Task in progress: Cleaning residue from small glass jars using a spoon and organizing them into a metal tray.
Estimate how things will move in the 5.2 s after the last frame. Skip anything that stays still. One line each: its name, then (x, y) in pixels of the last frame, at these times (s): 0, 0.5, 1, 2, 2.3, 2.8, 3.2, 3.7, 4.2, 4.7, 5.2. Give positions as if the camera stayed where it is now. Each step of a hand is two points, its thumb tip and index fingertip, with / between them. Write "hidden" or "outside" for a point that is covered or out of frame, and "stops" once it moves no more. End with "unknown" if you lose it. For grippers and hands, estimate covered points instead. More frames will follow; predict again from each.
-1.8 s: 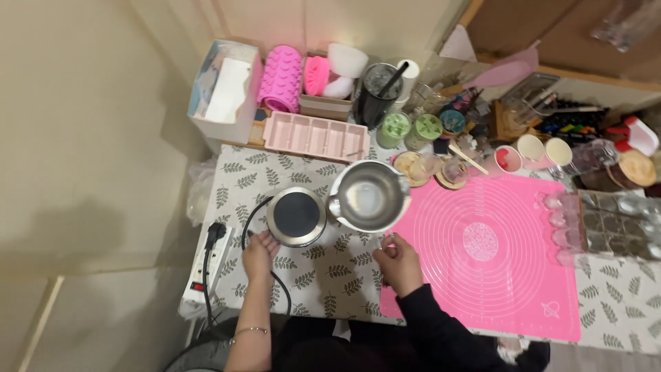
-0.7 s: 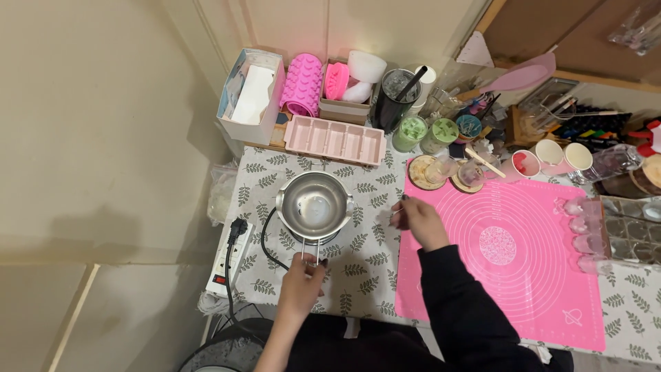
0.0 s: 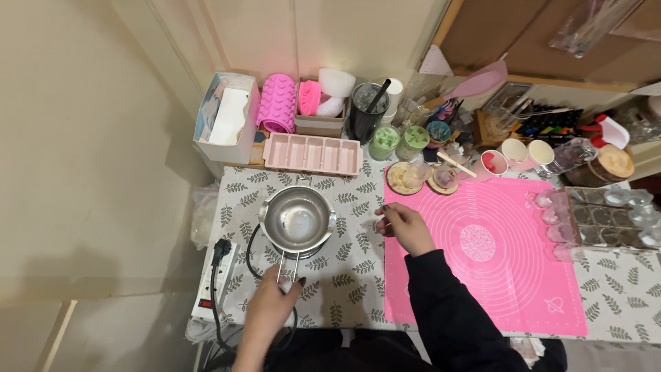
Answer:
small metal spoon: hidden hidden hidden hidden hidden hidden (584, 219) (599, 218) (433, 198) (326, 198) (313, 201)
small clear glass jar: (544, 198) (544, 198) (544, 198) (544, 198) (544, 198) (544, 198) (531, 204) (543, 202) (408, 205) (304, 203) (295, 202)
left hand: (300, 285)/(278, 266) (454, 262)/(433, 250) outside outside (589, 237)/(579, 223) (515, 200)/(507, 197) (522, 195)/(515, 205) (518, 195)/(524, 199) (369, 210)/(376, 201) (277, 206)/(290, 197) (272, 195)/(289, 200)
right hand: (388, 209)/(379, 214) (414, 190)/(404, 191) (554, 212)/(541, 213) outside (625, 215)/(621, 206) (589, 227)/(586, 225) (601, 233)/(596, 229) (615, 237)/(607, 236) (454, 211)/(445, 196) (348, 209)/(333, 192) (331, 202)/(325, 194)

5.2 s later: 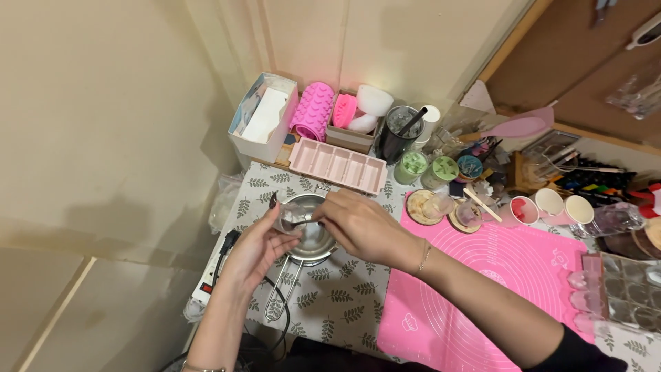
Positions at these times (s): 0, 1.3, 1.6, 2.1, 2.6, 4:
small metal spoon: (308, 220) (325, 233) (325, 226) (300, 229) (332, 230) (302, 232)
small clear glass jar: (292, 217) (273, 225) (271, 222) (278, 224) (262, 217) (283, 227)
left hand: (274, 206)/(291, 214) (262, 209)/(266, 210) (258, 211)/(270, 213) (270, 210)/(282, 207) (267, 212)/(261, 200) (272, 223)/(282, 206)
right hand: (325, 225)/(321, 216) (331, 241)/(330, 236) (336, 238)/(334, 233) (308, 241)/(308, 235) (342, 235)/(341, 232) (310, 257)/(309, 240)

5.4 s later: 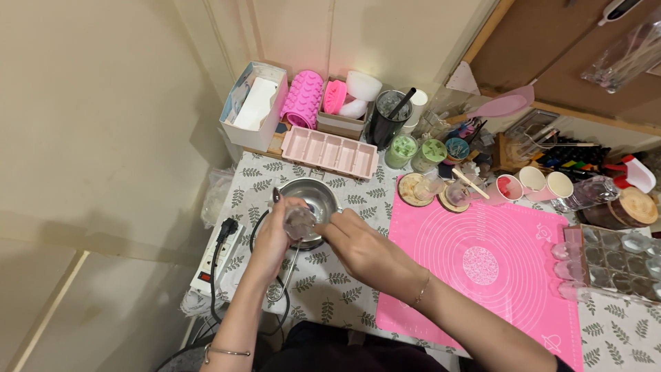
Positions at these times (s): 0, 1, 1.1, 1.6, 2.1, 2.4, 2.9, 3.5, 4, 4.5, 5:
small metal spoon: (315, 225) (339, 216) (335, 227) (453, 239) (592, 333) (638, 333) (615, 313) (605, 305) (594, 261) (447, 230) (350, 231)
small clear glass jar: (299, 222) (263, 217) (267, 233) (367, 260) (361, 220) (364, 215) stops
small clear glass jar: (561, 250) (561, 250) (561, 250) (561, 250) (561, 250) (561, 250) (561, 250) (570, 265) (563, 246) (431, 237) (330, 237)
left hand: (278, 199)/(303, 206) (246, 219)/(258, 205) (253, 242)/(263, 224) (376, 265)/(376, 252) (375, 230)/(351, 212) (472, 258)/(436, 233) (539, 272)/(555, 249) (547, 272)/(565, 252) (555, 259)/(550, 234) (429, 253)/(421, 222) (340, 248)/(325, 219)
right hand: (335, 247)/(318, 231) (351, 229)/(339, 221) (347, 233)/(337, 225) (466, 260)/(451, 249) (591, 333)/(591, 326) (620, 331)/(615, 330) (603, 306)/(606, 313) (604, 310)/(614, 320) (613, 280)/(603, 263) (465, 244)/(452, 226) (376, 242)/(359, 224)

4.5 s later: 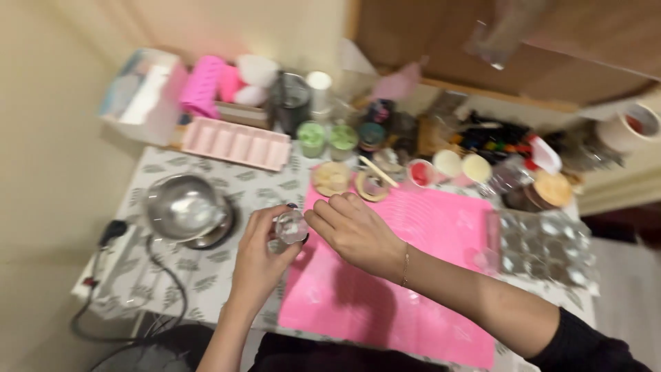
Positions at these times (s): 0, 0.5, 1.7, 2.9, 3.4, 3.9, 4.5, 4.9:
small metal spoon: (306, 218) (182, 224) (140, 207) (159, 206) (156, 208) (169, 211) (177, 209) (207, 212)
small clear glass jar: (291, 226) (163, 232) (117, 205) (135, 206) (137, 213) (148, 215) stops
left hand: (300, 244)/(289, 210) (195, 242)/(171, 211) (151, 215)/(120, 197) (164, 222)/(140, 195) (163, 228)/(142, 197) (171, 230)/(151, 201) (178, 227)/(162, 198) (176, 229)/(154, 203)
right hand: (327, 233)/(310, 214) (214, 236)/(192, 217) (155, 222)/(156, 213) (176, 222)/(168, 213) (177, 219)/(173, 211) (192, 222)/(183, 213) (198, 215)/(188, 204) (217, 215)/(213, 211)

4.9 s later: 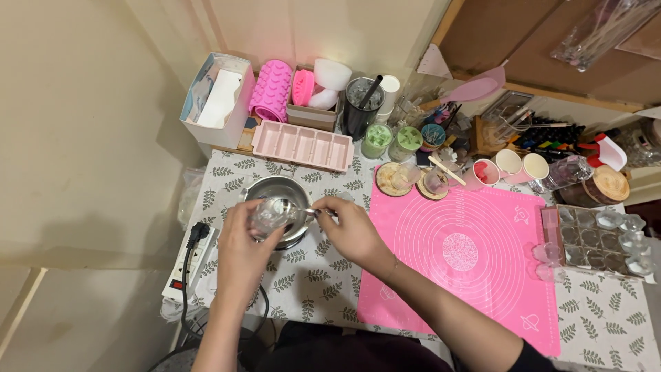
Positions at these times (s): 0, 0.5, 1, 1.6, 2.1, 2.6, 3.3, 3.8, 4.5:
small metal spoon: (312, 212) (307, 213) (307, 215) (305, 222) (283, 190) (280, 217) (289, 210) (291, 209) (294, 220)
small clear glass jar: (272, 215) (240, 231) (244, 229) (258, 231) (274, 231) (267, 234) (274, 233) (274, 226) (278, 227)
left hand: (283, 229)/(262, 204) (257, 239)/(233, 223) (261, 239)/(238, 223) (271, 243)/(251, 216) (286, 245)/(267, 222) (283, 245)/(264, 225) (286, 249)/(266, 222) (283, 244)/(268, 214) (293, 244)/(281, 213)
right hand: (323, 214)/(315, 211) (332, 239)/(320, 221) (324, 234)/(321, 222) (323, 220)/(318, 213) (283, 206)/(283, 205) (278, 227)/(277, 216) (284, 222)/(284, 216) (288, 222)/(287, 210) (291, 232)/(288, 222)

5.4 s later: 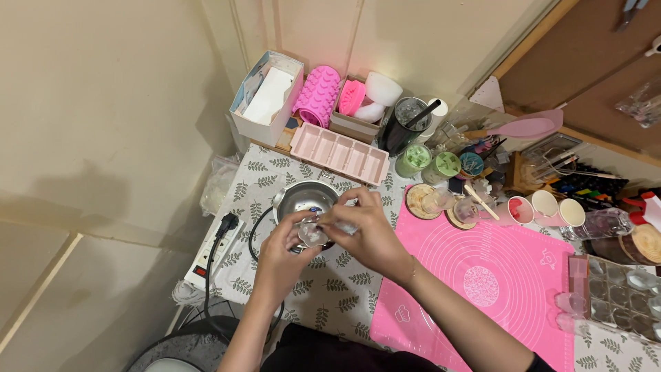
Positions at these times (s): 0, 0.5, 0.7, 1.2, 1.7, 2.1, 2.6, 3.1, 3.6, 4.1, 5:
small metal spoon: (333, 223) (328, 228) (324, 227) (322, 226) (328, 229) (336, 204) (340, 187) (345, 188) (352, 186) (344, 195) (340, 194)
small clear glass jar: (312, 230) (307, 235) (303, 230) (303, 231) (299, 230) (293, 231) (318, 245) (342, 244) (323, 240) (316, 238) (306, 240)
left hand: (321, 249)/(314, 214) (321, 247)/(315, 215) (314, 249)/(308, 213) (310, 248)/(306, 213) (305, 247)/(301, 214) (300, 249)/(287, 215) (320, 263)/(307, 205) (348, 262)/(316, 206) (335, 254)/(319, 232) (326, 252)/(318, 230) (318, 255)/(307, 232)
right hand: (327, 234)/(326, 224) (322, 239)/(321, 227) (319, 239)/(318, 227) (317, 239)/(312, 225) (321, 242)/(321, 232) (332, 212)/(329, 208) (341, 193)/(342, 193) (341, 193)/(344, 196) (346, 191)/(347, 193) (342, 197)/(341, 200) (353, 203)/(347, 197)

